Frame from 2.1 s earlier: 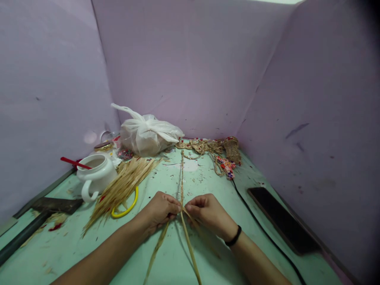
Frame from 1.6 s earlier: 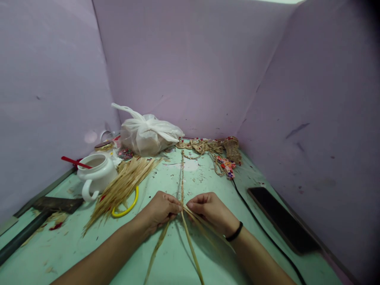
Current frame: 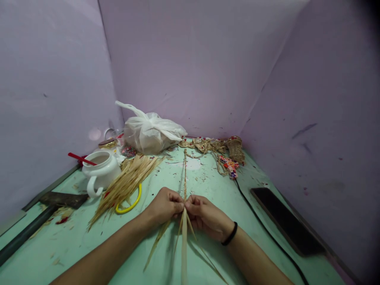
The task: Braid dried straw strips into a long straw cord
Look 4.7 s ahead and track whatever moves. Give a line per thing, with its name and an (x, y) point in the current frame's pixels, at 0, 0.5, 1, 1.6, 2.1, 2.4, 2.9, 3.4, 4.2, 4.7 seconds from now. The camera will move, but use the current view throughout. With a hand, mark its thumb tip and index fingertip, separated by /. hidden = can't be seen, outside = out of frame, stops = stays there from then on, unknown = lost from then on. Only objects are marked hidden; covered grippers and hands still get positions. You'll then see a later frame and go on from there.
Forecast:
left hand: (185, 208)/(184, 215) (180, 213)/(181, 217) (179, 212)/(177, 221) (186, 205)/(186, 212) (186, 213)/(183, 219) (186, 214)/(186, 219) (187, 213)/(186, 216) (184, 215)/(183, 220) (189, 218)/(181, 230) (182, 218)/(181, 222)
right hand: (182, 204)/(189, 207) (182, 208)/(188, 210) (181, 210)/(184, 214) (186, 207)/(188, 210) (191, 212)/(192, 216) (193, 218)/(192, 223) (195, 199)/(198, 209) (187, 212)/(190, 215) (186, 212)/(189, 212) (189, 217)/(190, 219)

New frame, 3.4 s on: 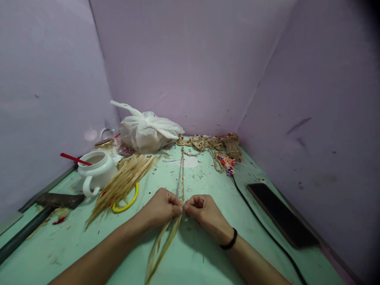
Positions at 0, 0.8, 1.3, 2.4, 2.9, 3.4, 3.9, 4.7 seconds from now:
left hand: (180, 212)/(179, 217) (185, 215)/(177, 227) (178, 215)/(177, 219) (184, 215)/(180, 217) (179, 217)/(180, 218) (175, 218)/(174, 228) (181, 206)/(181, 210) (182, 219)/(181, 223)
right hand: (183, 209)/(186, 212) (181, 209)/(185, 209) (185, 214)/(186, 216) (183, 216)/(187, 216) (182, 213)/(188, 215) (183, 214)/(184, 215) (181, 213)/(185, 213) (187, 228)/(190, 234)

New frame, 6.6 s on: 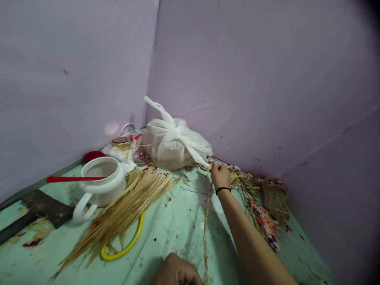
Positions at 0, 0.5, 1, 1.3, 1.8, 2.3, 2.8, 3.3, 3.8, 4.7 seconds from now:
braided straw cord with loose ends: (205, 236) (226, 251) (215, 244) (215, 230) (228, 195) (234, 188) (230, 191) (222, 190) (222, 191) (223, 188)
right hand: (214, 163)/(211, 169) (231, 170)/(231, 170) (276, 166)/(270, 169) (284, 164)/(277, 168) (258, 171)/(255, 178) (255, 169)/(251, 172) (230, 186)/(227, 182) (222, 187)/(224, 187) (222, 192)/(227, 194) (230, 182)/(227, 184)

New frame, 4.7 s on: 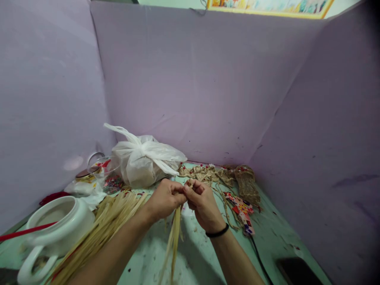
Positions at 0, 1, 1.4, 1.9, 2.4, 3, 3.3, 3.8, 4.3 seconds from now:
braided straw cord with loose ends: (182, 195) (186, 189) (186, 190) (181, 191) (180, 191) (181, 195) (178, 201) (183, 205) (177, 207)
left hand: (189, 197)/(184, 204) (187, 190)/(185, 193) (185, 185)/(182, 190) (177, 191)/(176, 195) (175, 182)/(178, 181) (176, 195)/(177, 197) (174, 203)/(176, 207) (180, 199)/(181, 200) (178, 198)/(175, 200)
right hand: (185, 187)/(187, 190) (189, 192)/(190, 188) (188, 189)/(189, 191) (187, 194)/(181, 196) (184, 187)/(183, 182) (186, 200)/(182, 202) (184, 206)/(179, 205) (187, 203)/(187, 203) (184, 202)/(182, 205)

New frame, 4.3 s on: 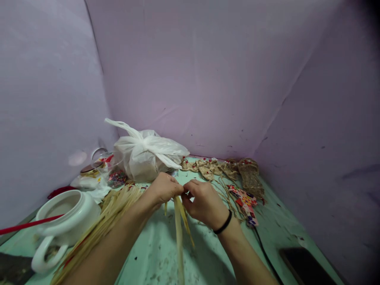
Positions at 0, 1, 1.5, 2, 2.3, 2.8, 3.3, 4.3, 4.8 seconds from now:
braided straw cord with loose ends: (180, 199) (179, 194) (184, 183) (194, 169) (186, 189) (190, 175) (193, 181) (186, 182) (185, 183)
left hand: (181, 191)/(178, 193) (180, 184)/(177, 186) (176, 180)/(174, 182) (154, 167)/(156, 164) (168, 178)/(169, 176) (178, 184)/(180, 182) (188, 195)/(192, 194) (184, 180)/(183, 181) (184, 181)/(186, 181)
right hand: (187, 195)/(185, 198) (185, 192)/(184, 192) (206, 183)/(207, 191) unknown

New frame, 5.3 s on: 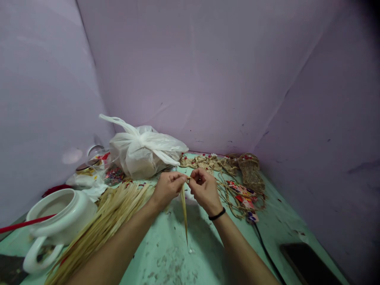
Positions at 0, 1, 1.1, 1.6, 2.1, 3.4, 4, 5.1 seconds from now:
left hand: (189, 178)/(188, 182) (186, 181)/(185, 181) (186, 182)/(185, 182) (183, 176)/(181, 176) (187, 178)/(181, 181) (186, 180)/(185, 180) (186, 182)/(188, 186) (183, 180)/(183, 181)
right hand: (190, 180)/(190, 180) (188, 176)/(189, 178) (186, 180)/(188, 180) (189, 179)/(187, 176) (186, 177)/(191, 175) (185, 180)/(189, 174) (187, 174)/(192, 171) (190, 174)/(188, 174)

